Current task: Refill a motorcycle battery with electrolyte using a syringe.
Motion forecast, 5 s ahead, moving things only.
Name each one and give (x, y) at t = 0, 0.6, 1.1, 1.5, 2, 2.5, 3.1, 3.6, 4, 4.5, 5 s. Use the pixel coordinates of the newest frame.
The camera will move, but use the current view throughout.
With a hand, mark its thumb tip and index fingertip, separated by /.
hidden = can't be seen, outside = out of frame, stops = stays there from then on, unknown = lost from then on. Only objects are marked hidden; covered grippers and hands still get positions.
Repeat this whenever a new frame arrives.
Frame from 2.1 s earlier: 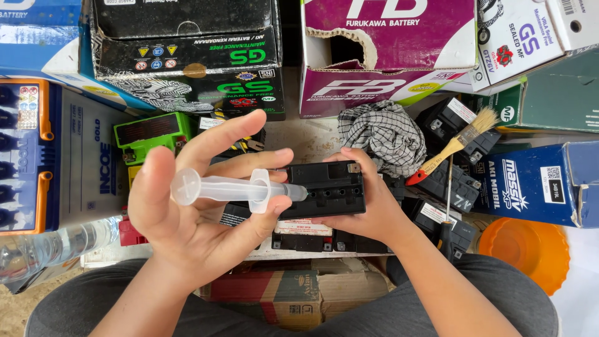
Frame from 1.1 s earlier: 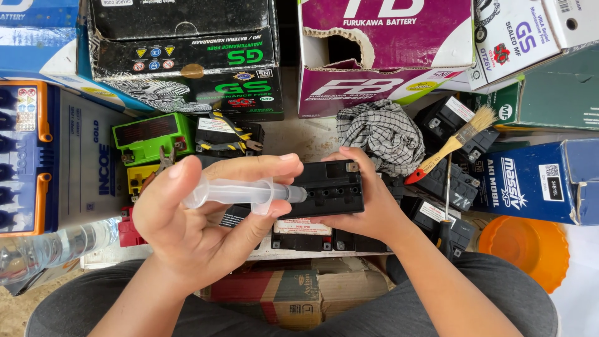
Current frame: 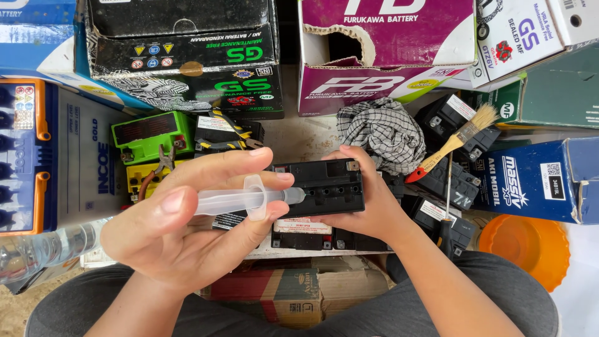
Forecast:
left hand: (258, 209)/(255, 160) (244, 204)/(247, 161) (250, 207)/(238, 162) (267, 209)/(228, 177) (270, 209)/(224, 184) (257, 213)/(236, 170) (194, 214)/(250, 175) (195, 213)/(250, 175) (188, 213)/(253, 179) (199, 211)/(257, 180) (221, 215)/(254, 179)

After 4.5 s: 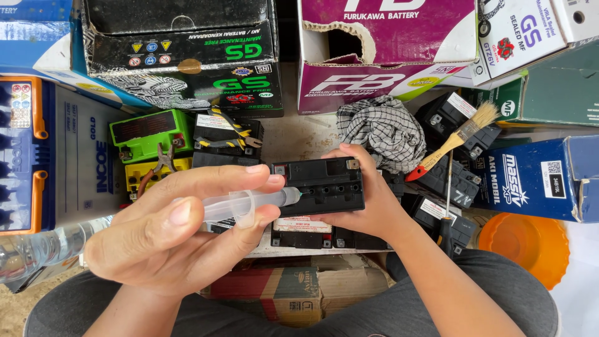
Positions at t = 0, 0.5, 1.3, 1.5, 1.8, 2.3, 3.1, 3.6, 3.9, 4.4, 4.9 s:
clear plastic syringe: (240, 206) (244, 205) (246, 204) (247, 204) (247, 204) (249, 203) (250, 202) (250, 202) (242, 198) (258, 191) (269, 194)
left hand: (197, 211)/(257, 179) (220, 215)/(254, 178) (268, 213)/(210, 197) (267, 214)/(215, 198) (270, 214)/(209, 197) (271, 213)/(214, 196) (269, 213)/(216, 196) (268, 210)/(218, 196) (264, 202)/(194, 174) (274, 213)/(230, 146) (280, 214)/(257, 175)

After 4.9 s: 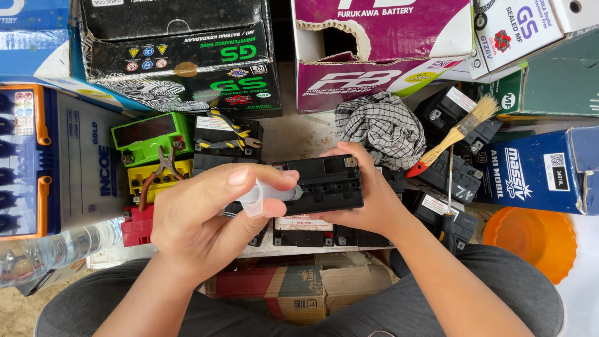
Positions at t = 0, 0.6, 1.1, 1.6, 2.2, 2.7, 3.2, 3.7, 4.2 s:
left hand: (275, 212)/(248, 174) (280, 213)/(255, 183) (277, 213)/(256, 182) (277, 210)/(255, 183) (275, 209)/(258, 183) (274, 209)/(258, 184) (274, 209)/(261, 184) (274, 211)/(263, 180) (266, 203)/(258, 179)

